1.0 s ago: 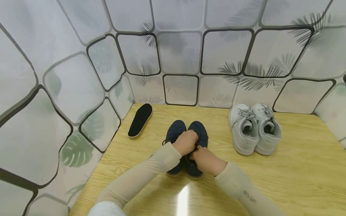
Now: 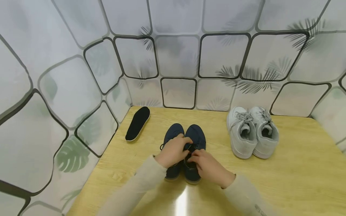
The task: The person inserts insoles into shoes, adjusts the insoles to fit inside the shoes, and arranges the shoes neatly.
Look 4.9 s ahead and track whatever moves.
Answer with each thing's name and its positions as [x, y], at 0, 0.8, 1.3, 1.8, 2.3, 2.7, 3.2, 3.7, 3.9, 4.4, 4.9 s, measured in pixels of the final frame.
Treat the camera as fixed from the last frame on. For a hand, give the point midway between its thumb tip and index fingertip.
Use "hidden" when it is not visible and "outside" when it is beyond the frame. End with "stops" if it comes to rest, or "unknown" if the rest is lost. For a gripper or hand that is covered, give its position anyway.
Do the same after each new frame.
navy lace-up shoe: [172, 136] [171, 144] stops
navy lace-up shoe: [195, 149] [190, 144] [190, 143] [192, 146] stops
white sneaker: [242, 133] [242, 133] [242, 133] [242, 133] [242, 128] [236, 129] [227, 134] [220, 141] [217, 143] stops
left hand: [189, 147] [174, 167] [172, 165] [173, 157] [175, 158] [176, 158] [177, 159] [177, 158] [177, 158] [178, 159] [149, 137]
right hand: [192, 162] [193, 168] [191, 167] [224, 142] [240, 146] [235, 146] [225, 154] [217, 164] [214, 166] [212, 170] [213, 170]

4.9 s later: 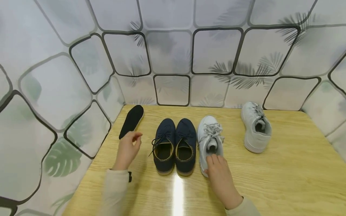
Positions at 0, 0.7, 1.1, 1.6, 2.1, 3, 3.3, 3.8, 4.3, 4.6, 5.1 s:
white sneaker: [211, 143] [211, 142] [210, 142] [210, 142] [210, 142] [211, 143] [211, 143] [213, 157] stops
black insole with white underside: hidden hidden [129, 116] [131, 118] [131, 118] [131, 113] [136, 98] [167, 122] [189, 126] [195, 137] [202, 134]
black insole with white underside: [131, 121] [133, 121] [136, 121] [142, 128] stops
left hand: [142, 136] [129, 131] [129, 128] [135, 130] [128, 127] [125, 124] [148, 118] [184, 138] unknown
right hand: [207, 167] [206, 168] [207, 168] [206, 167] [207, 167] [207, 167] [207, 167] [200, 140] [216, 136] [223, 137] [216, 133]

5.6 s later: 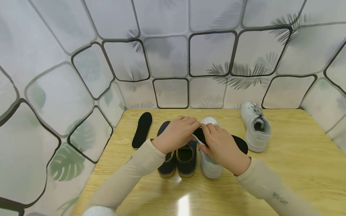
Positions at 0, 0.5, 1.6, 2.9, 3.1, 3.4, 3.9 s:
white sneaker: [209, 160] [209, 160] [212, 150] stops
black insole with white underside: [204, 136] [237, 147] [224, 159] [214, 162] [213, 160] [212, 157] [213, 153]
left hand: [197, 133] [204, 131] [212, 139] stops
right hand: [201, 136] [228, 137] [219, 152] [210, 162] [211, 160] [212, 153] [209, 164]

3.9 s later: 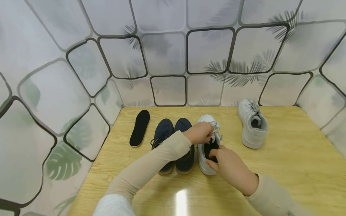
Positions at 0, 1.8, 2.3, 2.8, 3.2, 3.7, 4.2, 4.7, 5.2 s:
white sneaker: [253, 124] [253, 124] [253, 124] [253, 124] [253, 124] [251, 120] [250, 123] [242, 131] [233, 139]
left hand: [208, 137] [209, 137] [210, 138] [208, 137] [208, 137] [204, 132] [196, 130] [191, 128] [190, 129]

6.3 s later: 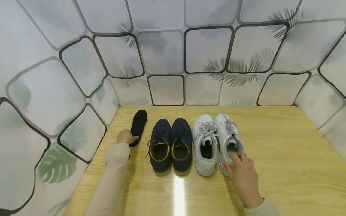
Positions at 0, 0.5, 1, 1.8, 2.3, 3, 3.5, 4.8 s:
white sneaker: [230, 142] [230, 142] [229, 154] [229, 154] [229, 154] [229, 154] [229, 154] [232, 153]
black insole with white underside: [138, 127] [139, 120] [144, 115] [191, 130] [200, 137] [211, 133] [260, 135] hidden
left hand: [135, 137] [137, 131] [164, 127] [156, 118] [177, 134] [199, 130] [223, 126] [234, 137]
right hand: [226, 160] [226, 161] [210, 141] [218, 136] [227, 136] [207, 132] [256, 125] unknown

